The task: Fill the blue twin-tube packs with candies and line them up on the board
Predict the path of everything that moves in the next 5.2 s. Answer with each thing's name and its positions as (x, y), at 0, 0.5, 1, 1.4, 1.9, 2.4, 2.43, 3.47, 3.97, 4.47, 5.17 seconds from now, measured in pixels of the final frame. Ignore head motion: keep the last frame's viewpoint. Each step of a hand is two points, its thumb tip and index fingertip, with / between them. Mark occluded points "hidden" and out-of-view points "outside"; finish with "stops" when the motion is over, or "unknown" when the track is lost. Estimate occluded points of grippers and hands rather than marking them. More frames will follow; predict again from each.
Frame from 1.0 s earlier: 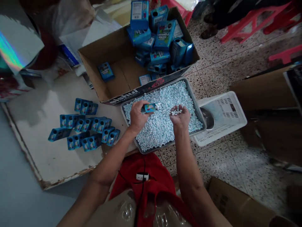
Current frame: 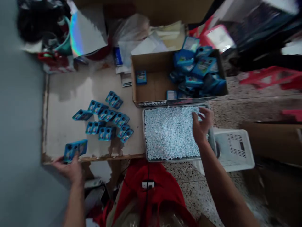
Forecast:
blue candy pack: (75, 150) (91, 133) stops
blue candy pack: hidden hidden (187, 82) (189, 92) (187, 100) (180, 124) (179, 124) (159, 123) (168, 125) (182, 121) (178, 123)
blue candy pack: hidden (195, 80) (207, 80) (214, 103) (206, 121) (185, 130) (183, 130) (157, 129) (166, 131) (180, 128) (176, 130)
handful of pale blue candies: hidden hidden hidden hidden hidden hidden hidden hidden hidden (188, 132) (201, 130)
left hand: (82, 146)/(64, 157) (104, 123)/(101, 116) (196, 77)/(191, 76) (191, 78)/(182, 83) (191, 104)/(179, 101) (182, 120)/(176, 122) (181, 122)/(175, 122) (157, 130)/(157, 120) (166, 133)/(166, 121) (179, 134)/(182, 118) (178, 134)/(178, 120)
right hand: (195, 113)/(200, 109) (201, 88)/(201, 77) (210, 89)/(212, 80) (212, 112)/(217, 109) (204, 129)/(210, 128) (176, 134)/(177, 128) (175, 134)/(175, 128) (177, 155)/(184, 152) (182, 146)/(186, 143) (197, 132)/(192, 126) (213, 129)/(204, 124)

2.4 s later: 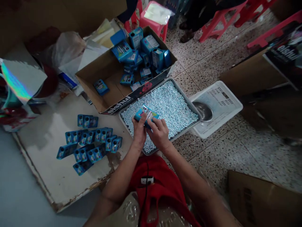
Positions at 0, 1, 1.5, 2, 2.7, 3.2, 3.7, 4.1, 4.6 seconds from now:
blue candy pack: (143, 115) (134, 123) (143, 119) (149, 110) (148, 113) (154, 112) (156, 114) (155, 112) (144, 113)
blue candy pack: (151, 118) (135, 129) (144, 125) (151, 117) (149, 120) (156, 118) (157, 120) (156, 118) (147, 120)
handful of pale blue candies: hidden hidden hidden (164, 115) (164, 109) (174, 108) (168, 109) hidden hidden
left hand: (141, 113)/(142, 115) (134, 130)/(132, 121) (143, 128)/(140, 117) (153, 123)/(148, 108) (153, 122)/(146, 110) (158, 122)/(154, 109) (159, 121)/(156, 109) (160, 121)/(154, 109) (151, 123)/(143, 110)
right hand: (147, 126)/(144, 120) (165, 140)/(171, 133) (165, 130)/(169, 125) (170, 111)/(165, 108) (172, 103)/(164, 102) (182, 101)/(172, 102) (179, 102)/(170, 105) (169, 114)/(166, 121) (161, 101)/(163, 99)

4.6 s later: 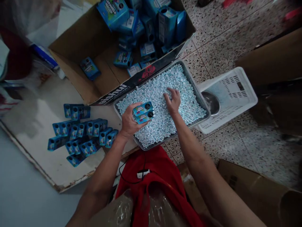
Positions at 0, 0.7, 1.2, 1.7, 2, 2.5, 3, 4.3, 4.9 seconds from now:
blue candy pack: (143, 109) (152, 109) (156, 106) (152, 103) (140, 105) (140, 108) (150, 103) outside (40, 121)
blue candy pack: (145, 117) (152, 116) (157, 114) (155, 110) (143, 113) (141, 115) (151, 111) (11, 133) (50, 122)
left hand: (150, 121)/(141, 105) (156, 119)/(154, 104) (162, 116)/(156, 101) (159, 115)/(151, 100) (152, 119)/(140, 102) (143, 119)/(139, 105) (156, 115)/(150, 98) (16, 129)/outside (24, 114)/(5, 113)
right hand: (165, 93)/(167, 90) (186, 98)/(176, 102) (193, 93)/(178, 97) (184, 101)/(170, 107) (170, 107)/(172, 105) (169, 97)/(160, 102) (188, 102)/(173, 101) (159, 105)/(165, 100) (122, 67)/(126, 60)

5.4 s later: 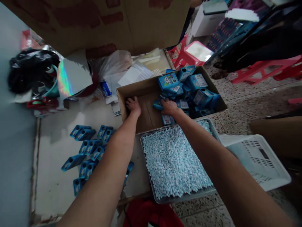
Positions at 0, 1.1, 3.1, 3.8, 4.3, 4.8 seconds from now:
blue candy pack: hidden (164, 124) (150, 146) (151, 138) (166, 145) (169, 142)
blue candy pack: (159, 105) (175, 142) (158, 159) (157, 147) (172, 155) (180, 155)
right hand: (162, 112)/(162, 104) (178, 137)/(179, 138) (190, 146)/(184, 149) (178, 138)/(170, 134) (188, 136)/(183, 136) (205, 139)/(199, 141)

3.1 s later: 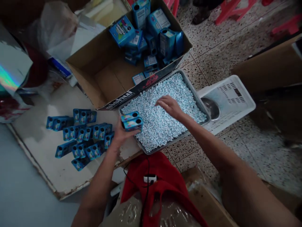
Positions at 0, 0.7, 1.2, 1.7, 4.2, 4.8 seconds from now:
blue candy pack: (130, 117) (132, 110) (147, 111) (149, 109) (145, 107) (148, 106)
blue candy pack: (134, 124) (133, 115) (148, 116) (154, 115) (149, 114) (151, 113)
left hand: (140, 131)/(130, 118) (135, 121)/(136, 104) (150, 123)/(150, 102) (156, 121)/(150, 105) (152, 117)/(147, 104) (155, 119)/(148, 104)
right hand: (156, 103)/(154, 109) (148, 101)/(142, 100) (157, 96)/(155, 98) (171, 93)/(167, 97) (177, 99)/(171, 101) (180, 94)/(170, 95)

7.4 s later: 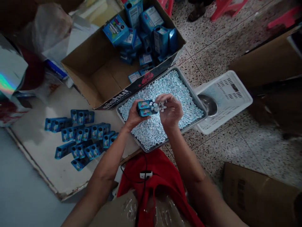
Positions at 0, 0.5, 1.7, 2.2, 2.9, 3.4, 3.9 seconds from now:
blue candy pack: (146, 105) (146, 107) hidden (41, 142) stops
blue candy pack: (148, 112) (147, 115) hidden (49, 143) stops
blue candy pack: (116, 30) (116, 30) (116, 30) (116, 30) (114, 32) (108, 62) (122, 88)
blue candy pack: hidden hidden hidden hidden (129, 44) (125, 66) (139, 92)
right hand: (173, 97)/(162, 105) (163, 116)/(165, 111) (164, 111)/(167, 109) (131, 52)/(136, 47) (126, 54)/(129, 32) (128, 81)/(117, 46) (136, 107)/(147, 86)

